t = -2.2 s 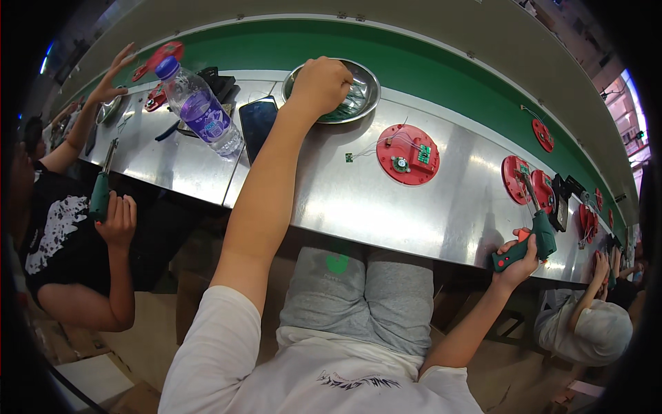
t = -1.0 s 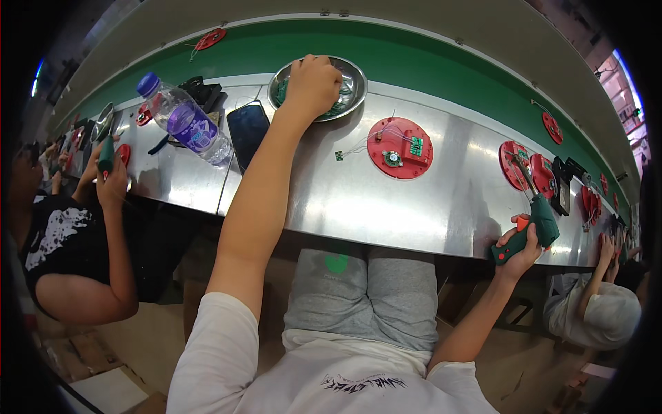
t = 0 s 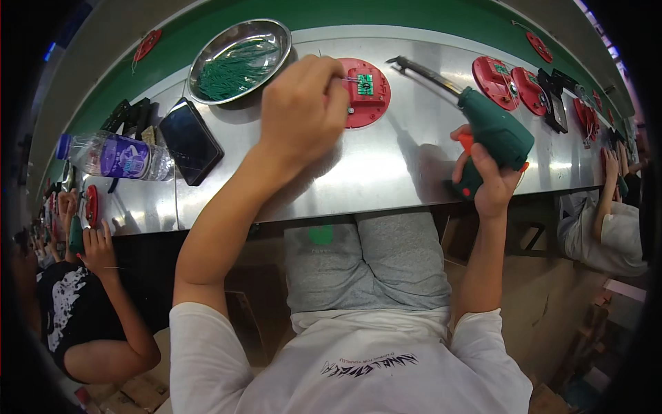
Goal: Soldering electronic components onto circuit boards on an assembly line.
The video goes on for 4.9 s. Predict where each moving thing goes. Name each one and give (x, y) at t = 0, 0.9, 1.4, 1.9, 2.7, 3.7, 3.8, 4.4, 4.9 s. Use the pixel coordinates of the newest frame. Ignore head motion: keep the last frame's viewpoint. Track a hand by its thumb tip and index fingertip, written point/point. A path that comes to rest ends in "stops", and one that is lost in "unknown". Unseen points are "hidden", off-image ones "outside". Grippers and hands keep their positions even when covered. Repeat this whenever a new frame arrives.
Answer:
green soldering gun: (494, 129) (474, 124) (483, 126) (472, 133) (471, 128) (538, 155) (539, 156) (542, 161) (527, 142)
red disc with circuit board: (357, 93) (357, 93) (357, 93) (357, 93) (357, 93) (365, 93) (359, 92) outside outside
red disc with circuit board: (148, 46) (148, 46) (148, 46) (148, 46) (148, 46) (148, 46) (148, 46) outside outside
left hand: (337, 79)/(339, 76) (349, 92)/(344, 91) (348, 92)/(343, 92) (348, 91)/(350, 86) unknown
right hand: (473, 144)/(468, 123) (459, 146)/(453, 133) (468, 143)/(459, 124) (456, 149)/(450, 140) (456, 149)/(449, 142) (528, 162)/(511, 147) (531, 163)/(512, 148) (534, 162)/(521, 151) (531, 148)/(513, 146)

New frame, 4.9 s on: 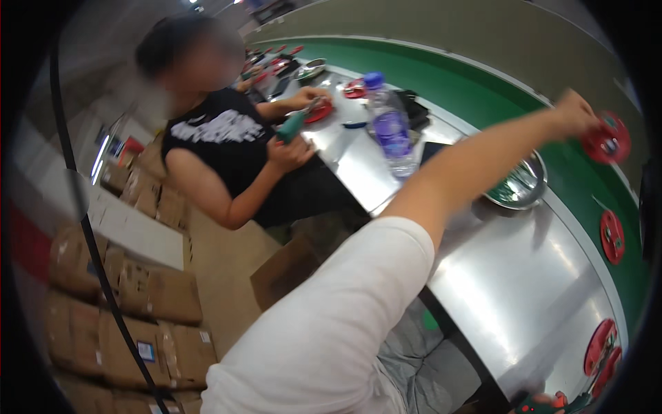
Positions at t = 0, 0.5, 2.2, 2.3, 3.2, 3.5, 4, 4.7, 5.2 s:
green soldering gun: (567, 406) (568, 411) (572, 404) (572, 405) (571, 404) (573, 401) (568, 399) (556, 383) (561, 377)
red disc with circuit board: (605, 138) (526, 279) (530, 285) stops
left hand: (596, 132)/(592, 130) (538, 265)/(539, 261) (527, 152)/(533, 147) (530, 157)/(532, 157) (519, 184)/(521, 185) (518, 184)/(520, 184) (511, 184)/(509, 182) (531, 286)/(534, 281) (533, 286)/(538, 280)
right hand: (563, 411)/(559, 400) (567, 408)/(563, 392) (571, 398)/(567, 387) (569, 401)/(565, 390) (569, 399)/(565, 388) (569, 397)/(567, 386) (564, 393)/(560, 386) (536, 386)/(551, 368) (541, 382)/(554, 364)

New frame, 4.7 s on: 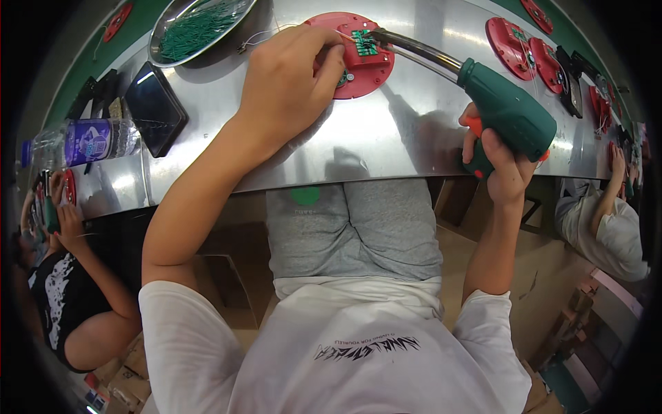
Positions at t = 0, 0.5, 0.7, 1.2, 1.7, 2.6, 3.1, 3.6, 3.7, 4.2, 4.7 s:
green soldering gun: (507, 110) (505, 99) (507, 98) (513, 98) (509, 102) (537, 115) (580, 149) (577, 159) (575, 154) (576, 147) (579, 144)
red disc with circuit board: (352, 55) (352, 55) (352, 55) (352, 55) (352, 55) (352, 55) (354, 55) outside stops
red disc with circuit board: (510, 48) (510, 48) (510, 48) (510, 48) (510, 48) (510, 48) (510, 48) (512, 53) (504, 47) (367, 75) (331, 71)
left hand: (340, 53)/(338, 46) (344, 51)/(342, 41) (346, 51)/(344, 41) (346, 52)/(346, 42) (339, 54)/(342, 43) (340, 59)/(345, 47) (335, 70)/(350, 29) (517, 37)/(494, 10) (502, 34)/(482, 9) (359, 53)/(401, 46) outside
right hand: (486, 133)/(479, 100) (487, 124)/(478, 93) (489, 122)/(479, 94) (498, 122)/(484, 87) (489, 126)/(479, 93) (525, 132)/(518, 94) (575, 149)/(558, 127) (573, 151)/(562, 136) (570, 146)/(558, 132) (571, 142)/(553, 124) (576, 140)/(558, 125)

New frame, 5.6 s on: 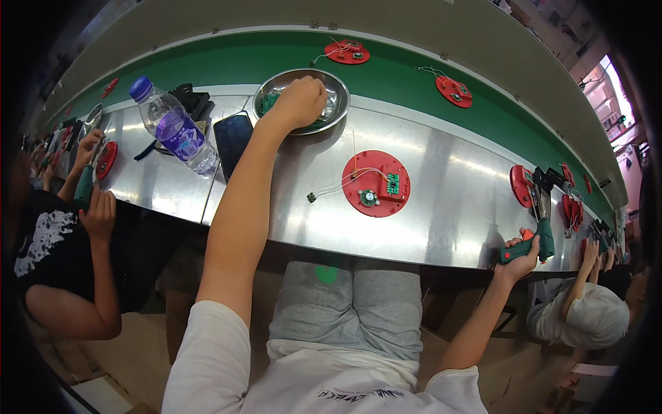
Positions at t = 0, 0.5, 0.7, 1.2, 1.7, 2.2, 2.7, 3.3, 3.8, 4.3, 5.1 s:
green soldering gun: (543, 240) (541, 233) (541, 232) (540, 232) (539, 232) (522, 226) (464, 242) (472, 237) (473, 241) (473, 243) (466, 243)
left hand: (322, 96)/(319, 99) (318, 68)/(320, 65) (300, 63)/(306, 60) (315, 92)/(318, 88) (317, 103)/(319, 100) (362, 117)/(362, 111) (371, 185)/(375, 180) (372, 186)/(373, 182) (372, 185)/(374, 181) (372, 179)/(382, 173) (374, 187)/(378, 185)
right hand: (539, 236)/(524, 229) (537, 233)/(524, 226) (535, 233)/(524, 226) (533, 232)/(524, 225) (533, 232)/(523, 225) (514, 233)/(498, 225) (449, 255)/(448, 237) (454, 253)/(453, 232) (456, 257)/(458, 230) (454, 258)/(456, 232) (449, 257)/(449, 239)

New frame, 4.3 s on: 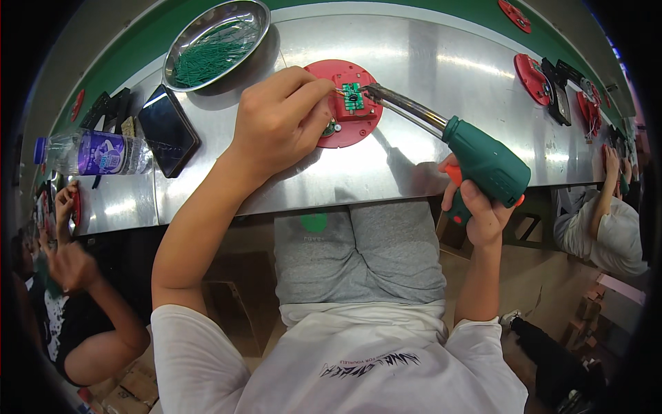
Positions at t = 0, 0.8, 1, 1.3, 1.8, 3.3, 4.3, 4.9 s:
green soldering gun: (487, 161) (477, 162) (481, 152) (505, 153) (531, 157) (563, 179) (570, 159) (576, 165)
red disc with circuit board: hidden hidden hidden hidden hidden outside (332, 86) (359, 91)
left hand: (322, 100)/(332, 87) (328, 109)/(332, 105) (328, 107)/(332, 103) (328, 109)/(332, 105) (327, 109)/(333, 102) outside (309, 35)/(317, 26) (352, 77)/(358, 68)
right hand: (464, 185)/(461, 148) (456, 185)/(452, 159) (461, 179)/(453, 154) (490, 175)/(485, 133) (518, 170)/(504, 143) (558, 177)/(549, 160) (564, 153)/(550, 143) (570, 162)/(555, 148)

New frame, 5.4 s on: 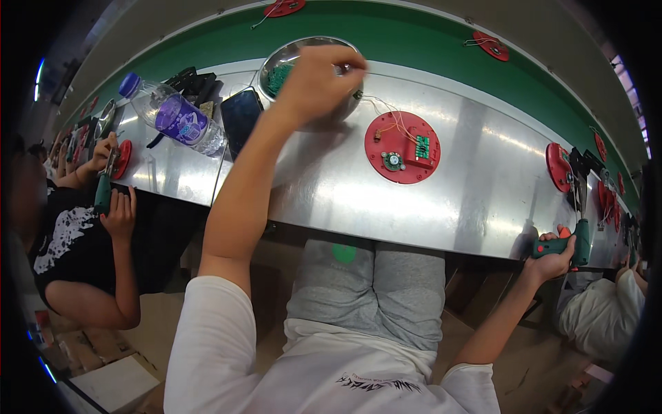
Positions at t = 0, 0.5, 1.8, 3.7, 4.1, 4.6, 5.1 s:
green soldering gun: (577, 243) (576, 241) (577, 240) (500, 207) (512, 213) (500, 214) (516, 214)
left hand: (365, 78)/(363, 72) (304, 78)/(305, 77) (330, 85)/(332, 80) (402, 148)/(404, 142) stops
right hand: (574, 237)/(562, 225) (574, 236)/(562, 223) (572, 235)/(560, 222) (480, 225)/(477, 215) (492, 227)/(492, 202) (480, 230)/(480, 207) (496, 228)/(494, 206)

